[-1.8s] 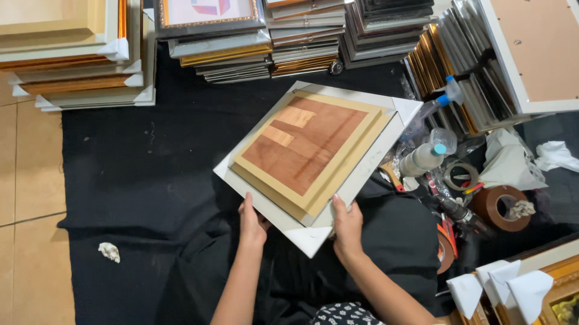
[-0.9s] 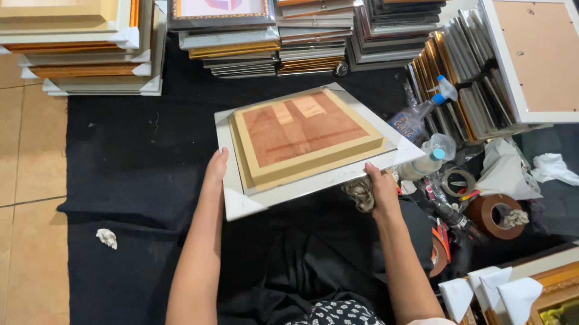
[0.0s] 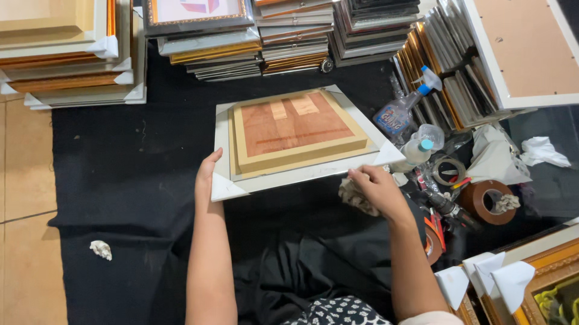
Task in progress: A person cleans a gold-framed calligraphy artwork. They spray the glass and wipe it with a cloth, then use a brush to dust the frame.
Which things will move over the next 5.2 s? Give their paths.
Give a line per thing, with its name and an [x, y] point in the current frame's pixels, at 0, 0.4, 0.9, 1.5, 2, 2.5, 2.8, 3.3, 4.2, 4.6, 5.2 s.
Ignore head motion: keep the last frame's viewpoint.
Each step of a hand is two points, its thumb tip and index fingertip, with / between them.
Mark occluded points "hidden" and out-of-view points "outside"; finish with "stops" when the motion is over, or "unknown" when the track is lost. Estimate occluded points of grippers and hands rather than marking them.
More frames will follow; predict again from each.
silver calligraphy frame with wooden back: [301, 135] [301, 135] [304, 136] [301, 142] [296, 143] [300, 143] [298, 143] [295, 145] stops
grey-beige wiping cloth: [356, 195] [227, 175] [250, 171] [290, 177] [373, 158] [220, 172] [219, 194] [266, 193] [380, 149] [352, 158] [383, 157]
left hand: [229, 149]/[237, 150] [228, 150]/[229, 145] [234, 155]/[232, 145] [233, 159]/[232, 150] [230, 159]/[229, 150] [223, 158]/[234, 151] [220, 176]/[241, 177] [217, 159]/[242, 164] [230, 166]/[236, 162] [228, 169]/[230, 162] [226, 166]/[230, 159]
right hand: [348, 172]/[349, 181] [234, 185]/[222, 183] [258, 181]/[244, 178] [299, 183]/[289, 185] [377, 157]/[371, 156] [223, 167]/[226, 165] [225, 189]/[227, 182] [274, 203]/[269, 193] [377, 151]/[381, 146] [355, 161]/[353, 160] [377, 144]/[392, 146]

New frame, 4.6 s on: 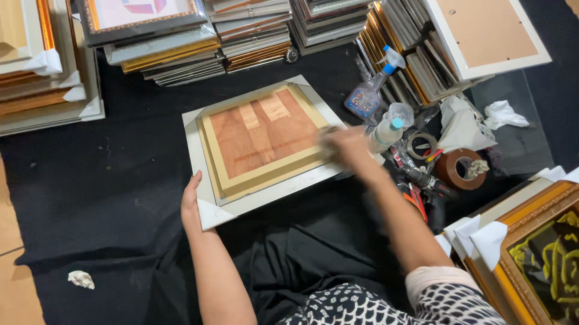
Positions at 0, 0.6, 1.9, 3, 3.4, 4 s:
silver calligraphy frame with wooden back: [270, 141] [269, 140] [272, 137] [263, 138] [260, 137] [256, 140]
grey-beige wiping cloth: [329, 144] [359, 140] [348, 175] [316, 191] [232, 195] [224, 205]
left hand: [205, 173]/[206, 165] [202, 171]/[206, 163] [247, 177]/[249, 179] [195, 169]/[215, 164] [187, 167]/[207, 168] [186, 165]/[200, 172]
right hand: [333, 147]/[330, 146] [352, 127]/[367, 127] [335, 174]/[338, 170] [325, 163]/[318, 170] [240, 203]/[236, 199] [231, 213]/[233, 212]

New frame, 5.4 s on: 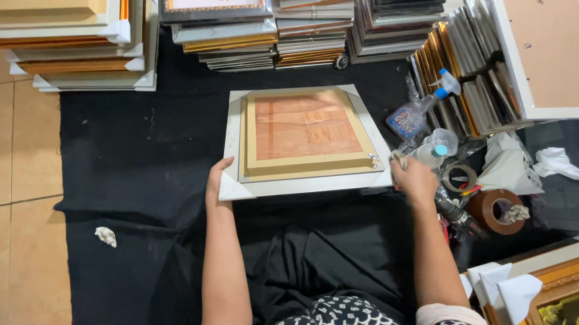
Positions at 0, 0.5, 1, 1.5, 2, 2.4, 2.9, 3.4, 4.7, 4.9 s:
grey-beige wiping cloth: [400, 164] [261, 185] [249, 186] [317, 187] [340, 179] [245, 199] [375, 176] [263, 177] [282, 157] [351, 122]
left hand: [237, 157]/[243, 153] [239, 165]/[233, 152] [236, 164]/[231, 152] [238, 169]/[233, 154] [237, 169]/[232, 155] [241, 170]/[235, 157] [241, 171]/[234, 155] [237, 166]/[238, 161] [240, 163]/[242, 158] [242, 166]/[241, 161]
right hand: [391, 162]/[403, 168] [275, 190]/[263, 186] [261, 189]/[252, 185] [331, 189]/[316, 184] [355, 183]/[341, 180] [257, 204]/[244, 195] [386, 176]/[376, 174] [234, 175]/[233, 173] [299, 161]/[291, 158] [360, 130]/[359, 127]

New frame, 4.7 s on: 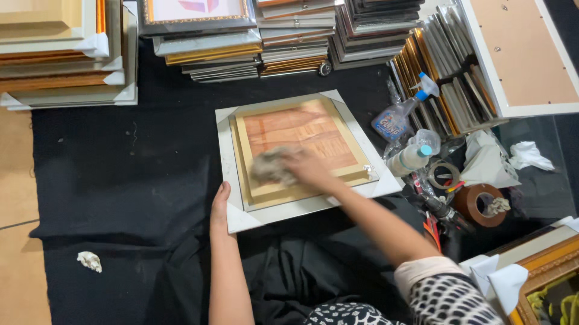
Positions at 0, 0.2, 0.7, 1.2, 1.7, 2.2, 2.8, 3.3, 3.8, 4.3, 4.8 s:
silver calligraphy frame with wooden back: [301, 154] [299, 154] [296, 156] [298, 156] [296, 158] [296, 158] [295, 160] [299, 161] [299, 154] [291, 153] [290, 152]
grey-beige wiping cloth: [271, 167] [337, 127] [347, 111] [328, 105] [348, 125] [336, 104] [361, 167] [321, 105] [231, 114] [233, 160] [222, 116]
left hand: [231, 177]/[232, 171] [233, 179]/[231, 174] [233, 185]/[229, 175] [233, 186]/[226, 175] [231, 184]/[227, 178] [234, 183]/[230, 177] [232, 185]/[230, 183] [238, 185]/[229, 181] [231, 181]/[225, 184] [206, 177]/[218, 181] [208, 175]/[229, 173]
right hand: [290, 170]/[281, 167] [346, 135]/[345, 133] [342, 117]/[345, 118] [336, 114]/[348, 109] [355, 139]/[340, 133] [337, 117]/[331, 99] [367, 178]/[355, 168] [308, 97]/[310, 100] [221, 122]/[217, 118] [220, 174]/[219, 160] [219, 125]/[220, 128]

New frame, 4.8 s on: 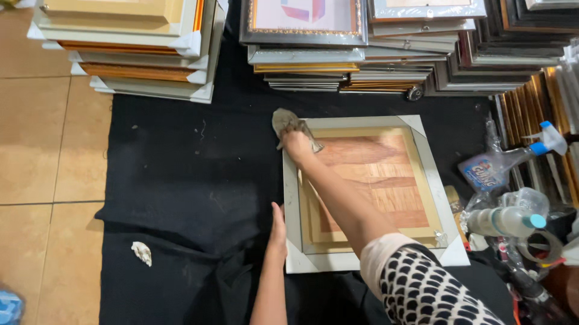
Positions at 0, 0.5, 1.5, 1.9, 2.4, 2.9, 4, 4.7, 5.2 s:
silver calligraphy frame with wooden back: [367, 190] [360, 188] [360, 185] [360, 185] [373, 190] [385, 205] [374, 201] [417, 178] [389, 147]
grey-beige wiping cloth: [291, 127] [304, 268] [561, 316] [568, 289] outside outside [513, 219] [484, 295] [466, 280]
left hand: [275, 198]/[293, 195] [256, 203]/[281, 199] [287, 194]/[275, 191] [283, 193]/[269, 192] [300, 204]/[276, 186] [374, 251]/[394, 245] [365, 247]/[386, 240] [403, 175]/[423, 175] [399, 178]/[394, 147]
right hand: [287, 136]/[287, 139] [288, 242]/[287, 241] [467, 257]/[460, 253] [492, 236]/[489, 228] [461, 226]/[453, 220] [475, 216]/[476, 218] [434, 219]/[426, 199] [413, 211]/[408, 217] [399, 194]/[372, 199]

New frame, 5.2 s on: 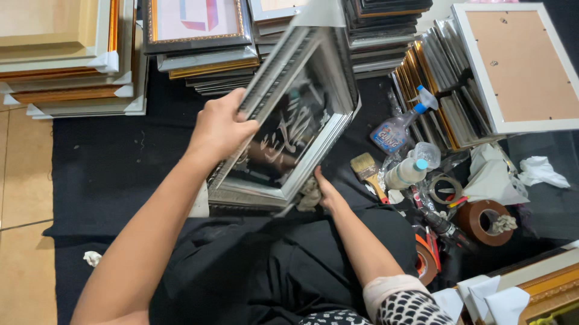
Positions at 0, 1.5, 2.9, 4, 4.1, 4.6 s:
silver calligraphy frame with wooden back: [285, 117] [275, 161] [271, 157] stops
grey-beige wiping cloth: [308, 195] [308, 195] [226, 189] [226, 175] [227, 172] [232, 174]
left hand: [257, 125]/[252, 104] [224, 165]/[214, 165] [219, 196]/[216, 189] [209, 189]/[204, 178] [211, 189]/[206, 178] [214, 191]/[210, 180]
right hand: [318, 162]/[304, 174] [333, 165]/[343, 167] [252, 198]/[243, 191] [235, 198]/[233, 191] [240, 198]/[239, 191] [237, 197]/[239, 197]

